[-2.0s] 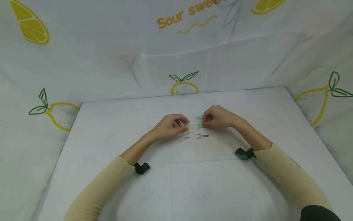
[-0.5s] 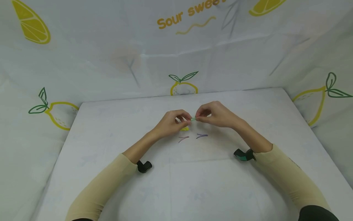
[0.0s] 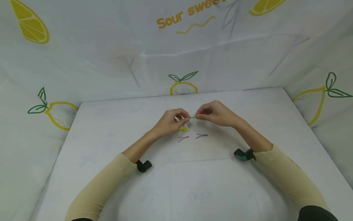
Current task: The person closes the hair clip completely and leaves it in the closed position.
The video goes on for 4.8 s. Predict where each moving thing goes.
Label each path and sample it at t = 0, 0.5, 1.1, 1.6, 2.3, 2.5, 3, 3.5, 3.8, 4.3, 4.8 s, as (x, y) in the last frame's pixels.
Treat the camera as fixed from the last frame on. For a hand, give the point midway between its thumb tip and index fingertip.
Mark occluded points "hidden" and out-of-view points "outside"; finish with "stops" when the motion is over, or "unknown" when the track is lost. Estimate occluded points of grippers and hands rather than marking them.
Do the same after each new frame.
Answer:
green hair clip: (192, 117) (192, 117) (190, 118) (189, 118) (190, 117) (190, 117) (191, 117) (193, 117) (194, 118) (199, 123) (201, 125)
left hand: (193, 120) (193, 120) (191, 119) (190, 119) (190, 120) (190, 120) (189, 121) (188, 122) (187, 122) (186, 126) (185, 130)
right hand: (201, 118) (201, 119) (200, 119) (197, 119) (196, 119) (196, 119) (198, 119) (200, 119) (202, 120) (206, 125) (208, 126)

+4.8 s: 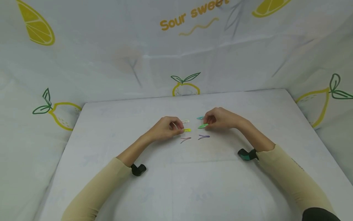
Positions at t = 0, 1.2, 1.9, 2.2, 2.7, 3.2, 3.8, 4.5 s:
left hand: (187, 131) (185, 136) (185, 135) (185, 135) (185, 136) (187, 138) stops
right hand: (211, 127) (205, 126) (201, 126) (200, 127) (197, 130) (195, 134) (193, 139) (194, 137)

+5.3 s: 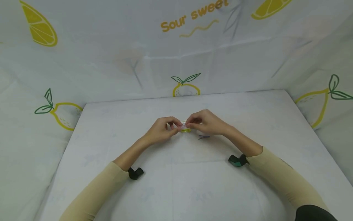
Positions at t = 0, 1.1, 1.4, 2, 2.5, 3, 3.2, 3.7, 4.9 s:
pink hair clip: (184, 127) (184, 125) (184, 125) (184, 126) (184, 126) (184, 126) (184, 127) (184, 127) (186, 135)
right hand: (191, 127) (192, 126) (192, 126) (191, 125) (190, 126) (191, 127) (190, 129) (190, 129) (193, 137)

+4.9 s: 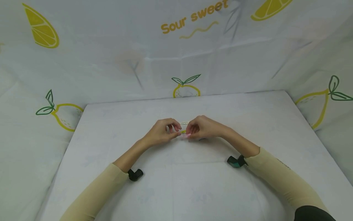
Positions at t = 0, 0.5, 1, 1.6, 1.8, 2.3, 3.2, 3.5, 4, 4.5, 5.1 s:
purple hair clip: (204, 138) (204, 138) (204, 138) (204, 138) (204, 138) (204, 138) (205, 137) (203, 135) (198, 130) stops
right hand: (193, 137) (195, 140) (195, 141) (197, 137) (199, 136) (207, 137) (213, 137) (212, 135) (207, 130) (205, 130) (205, 131)

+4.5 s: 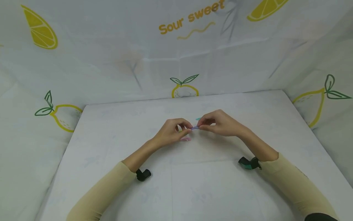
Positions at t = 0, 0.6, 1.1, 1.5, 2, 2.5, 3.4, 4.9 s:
purple hair clip: (195, 128) (194, 129) (194, 128) (193, 128) (194, 129) (193, 129) (193, 129) (202, 130)

